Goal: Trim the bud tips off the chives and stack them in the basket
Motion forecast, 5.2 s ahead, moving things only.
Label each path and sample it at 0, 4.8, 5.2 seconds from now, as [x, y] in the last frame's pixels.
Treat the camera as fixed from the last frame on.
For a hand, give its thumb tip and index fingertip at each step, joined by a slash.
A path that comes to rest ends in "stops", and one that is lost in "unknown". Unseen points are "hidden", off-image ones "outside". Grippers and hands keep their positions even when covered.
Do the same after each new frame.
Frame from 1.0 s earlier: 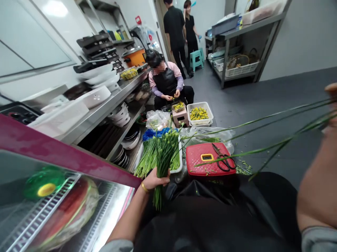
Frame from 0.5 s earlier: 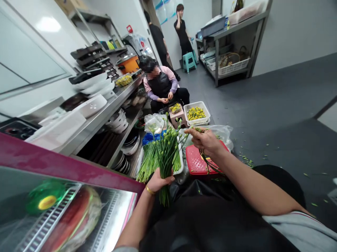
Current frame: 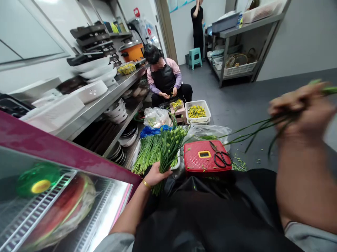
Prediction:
small handful of chives: [290, 114] hidden [236, 125]
left hand: [173, 172]/[169, 171] [171, 180]/[168, 178] [176, 169]/[171, 169]

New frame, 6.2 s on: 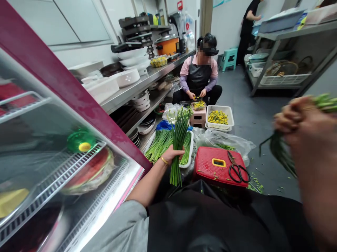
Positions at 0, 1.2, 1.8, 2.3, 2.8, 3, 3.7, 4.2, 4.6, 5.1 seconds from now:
large bunch of green chives: [178, 146] [193, 151] [195, 148] [214, 157] [215, 152] [214, 149] [204, 149] [205, 150] [190, 141] [201, 144]
small handful of chives: [284, 130] [204, 143] hidden hidden hidden hidden hidden hidden hidden hidden
left hand: [186, 152]/[183, 151] [194, 164]/[202, 162] [202, 159]/[202, 156] [220, 175]/[212, 173] [214, 169]/[220, 164] [225, 162]/[218, 158] [215, 154]/[211, 152] [216, 158]/[213, 155] [199, 139]/[196, 139] [208, 147]/[207, 147]
right hand: [278, 103]/[277, 114] [204, 121]/[205, 132] [239, 120]/[239, 110] [223, 139]/[216, 133] unknown

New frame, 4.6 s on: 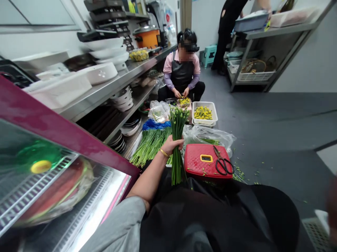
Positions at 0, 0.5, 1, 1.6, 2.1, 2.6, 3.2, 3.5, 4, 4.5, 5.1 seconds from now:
large bunch of green chives: [177, 143] [187, 147] [171, 127] [160, 107] [192, 167] [193, 168] [194, 169] [194, 169] [196, 172] stops
black-handled scissors: [222, 162] [222, 162] [222, 162] [224, 162] [252, 189] [230, 190] [229, 190] [229, 191] [226, 184] stops
left hand: [185, 141]/[182, 140] [195, 150]/[194, 148] [179, 136]/[176, 135] [171, 111]/[166, 114] [201, 175]/[193, 176] [203, 180]/[193, 180] [200, 179]/[200, 178] [196, 178]/[201, 177] [203, 182]/[199, 182] [202, 185]/[190, 184] [202, 185]/[191, 186]

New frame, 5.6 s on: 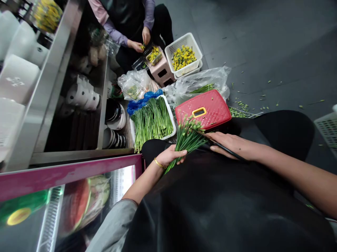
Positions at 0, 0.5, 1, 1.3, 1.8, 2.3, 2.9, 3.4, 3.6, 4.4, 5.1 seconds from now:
large bunch of green chives: [182, 145] [182, 145] [182, 145] [182, 144] [181, 145] [181, 146] [186, 148] [182, 147] [179, 147] [169, 142] [173, 143]
black-handled scissors: [216, 143] [216, 143] [216, 142] [216, 143] [215, 143] [234, 133] [212, 142] [218, 140] [221, 132] [197, 117] [197, 117]
left hand: [188, 151]/[184, 155] [189, 154]/[184, 156] [189, 153]/[185, 154] [189, 152]/[185, 154] [187, 152]/[184, 155] [187, 154]/[184, 155] [193, 156]/[184, 158] [188, 155]/[181, 159] [184, 153]/[179, 158] [177, 150]/[174, 152] [183, 154]/[178, 153]
right hand: [211, 146]/[203, 137] [212, 147]/[205, 139] [213, 146]/[206, 137] [214, 143]/[212, 140] [214, 146]/[210, 140] [222, 139]/[216, 132] [209, 144]/[201, 136] [217, 144]/[211, 135] [216, 135]/[214, 129] [187, 135]/[186, 135] [185, 127]/[184, 124]

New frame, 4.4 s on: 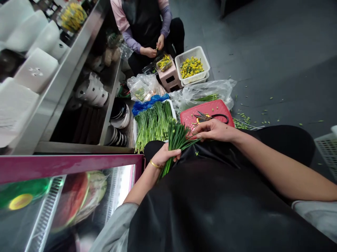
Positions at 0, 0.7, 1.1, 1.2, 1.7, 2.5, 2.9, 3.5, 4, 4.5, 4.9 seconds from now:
right hand: [195, 138]/[193, 138] [194, 130]/[192, 127] [186, 138]/[188, 139] [189, 139]/[191, 140] [197, 135]/[197, 137] [191, 147]/[194, 146] [191, 145]/[195, 146] [193, 139]/[192, 139] [196, 140]/[197, 141] [191, 138]/[192, 136] [193, 142]/[193, 141]

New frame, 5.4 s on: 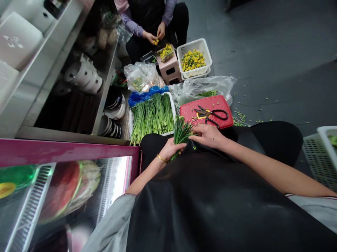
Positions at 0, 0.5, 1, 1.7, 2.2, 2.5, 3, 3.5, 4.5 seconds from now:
right hand: [190, 136]/[192, 136] [192, 135]/[193, 134] [193, 137]/[193, 139] [201, 122]/[201, 127] [190, 129]/[190, 128] [195, 132]/[194, 133] [198, 125]/[195, 128] [186, 134]/[190, 132] [192, 132]/[194, 134]

